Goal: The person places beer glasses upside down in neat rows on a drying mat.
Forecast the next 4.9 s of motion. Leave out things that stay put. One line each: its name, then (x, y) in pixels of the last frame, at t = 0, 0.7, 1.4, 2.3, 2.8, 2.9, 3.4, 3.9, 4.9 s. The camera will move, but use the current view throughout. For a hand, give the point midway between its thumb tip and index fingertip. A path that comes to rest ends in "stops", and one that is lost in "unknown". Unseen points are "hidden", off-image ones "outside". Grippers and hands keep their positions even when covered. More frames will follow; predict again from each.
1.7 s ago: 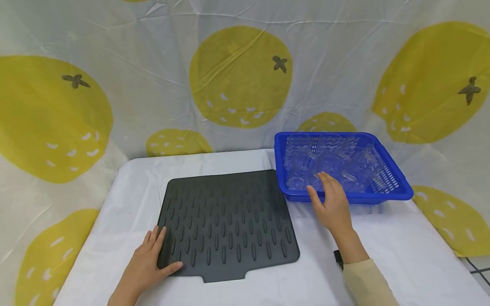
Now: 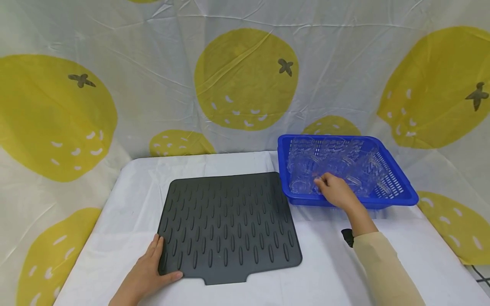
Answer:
clear glass beer mug: (304, 174) (305, 170) (310, 155) (268, 166) (249, 173) (246, 175) (235, 181) (229, 185) (223, 192)
right hand: (323, 183) (328, 172) (336, 161) (294, 171) (274, 178) (271, 178) (259, 184) (252, 188) (246, 195)

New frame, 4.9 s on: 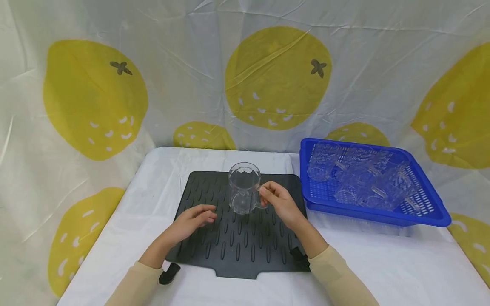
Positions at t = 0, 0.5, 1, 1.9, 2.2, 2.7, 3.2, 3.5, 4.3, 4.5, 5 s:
clear glass beer mug: (243, 188) (242, 191) (236, 196) (229, 209) (230, 212) (228, 211) (224, 209) (222, 206) (216, 199) (210, 194) (201, 179)
left hand: (217, 211) (234, 199) (237, 196) (231, 189) (231, 187) (230, 186) (226, 187) (225, 188) (219, 188) (214, 183) (204, 169)
right hand: (266, 194) (264, 197) (260, 205) (250, 227) (252, 228) (251, 226) (254, 222) (257, 219) (242, 192) (235, 188) (225, 175)

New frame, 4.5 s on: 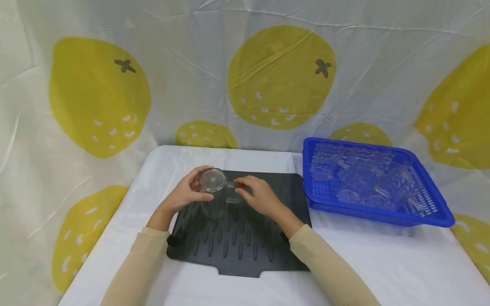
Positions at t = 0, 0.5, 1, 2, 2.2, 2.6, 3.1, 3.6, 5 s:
clear glass beer mug: (214, 193) (205, 178) (205, 172) stops
left hand: (217, 183) (208, 168) (207, 163) (207, 163) (207, 163) (201, 165) (187, 199) (202, 236) (202, 248)
right hand: (239, 187) (228, 175) (227, 169) (226, 169) (226, 169) (227, 168) (245, 171) (265, 174) (397, 183)

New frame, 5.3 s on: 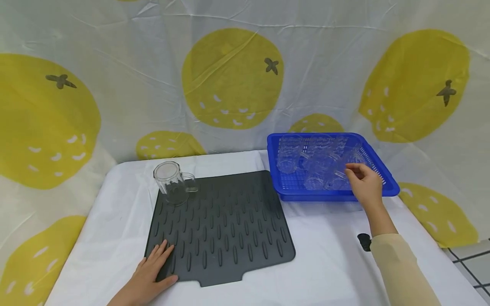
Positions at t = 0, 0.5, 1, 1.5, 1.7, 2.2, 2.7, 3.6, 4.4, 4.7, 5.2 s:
clear glass beer mug: (322, 170) (322, 170) (321, 170) (321, 171) (322, 172) (325, 168) (323, 162) (315, 155) (293, 158) (281, 163) (263, 171)
right hand: (353, 168) (347, 172) (340, 177) (340, 176) (342, 174) (345, 169) (347, 164) (338, 156) (317, 161) (306, 164) (286, 173)

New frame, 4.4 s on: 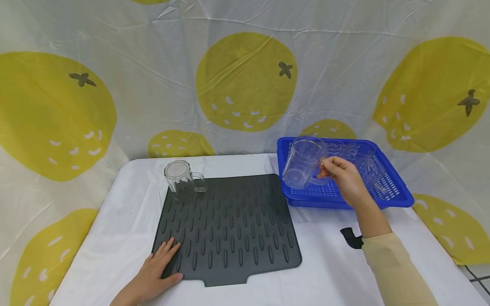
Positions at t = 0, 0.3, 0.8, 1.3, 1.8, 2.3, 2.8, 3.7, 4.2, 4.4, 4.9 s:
clear glass beer mug: (303, 162) (291, 166) (272, 174) (259, 180) (249, 185) (243, 188) (239, 190) (234, 200) (232, 207) stops
right hand: (328, 166) (316, 169) (295, 177) (282, 182) (271, 187) (264, 190) (261, 190) (257, 203) (253, 214) (253, 215) (259, 204)

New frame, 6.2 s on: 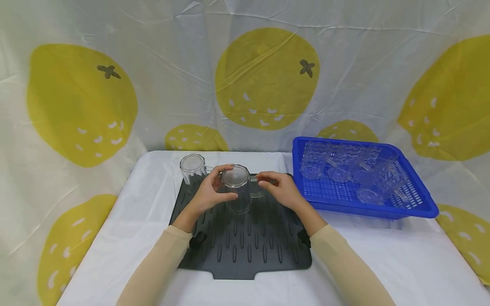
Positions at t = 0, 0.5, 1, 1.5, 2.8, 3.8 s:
clear glass beer mug: (237, 190) (234, 179) stops
left hand: (239, 182) (236, 169) (237, 166) (239, 166) (221, 171) (196, 235)
right hand: (263, 179) (259, 170) (257, 169) (258, 169) (267, 170) (291, 172)

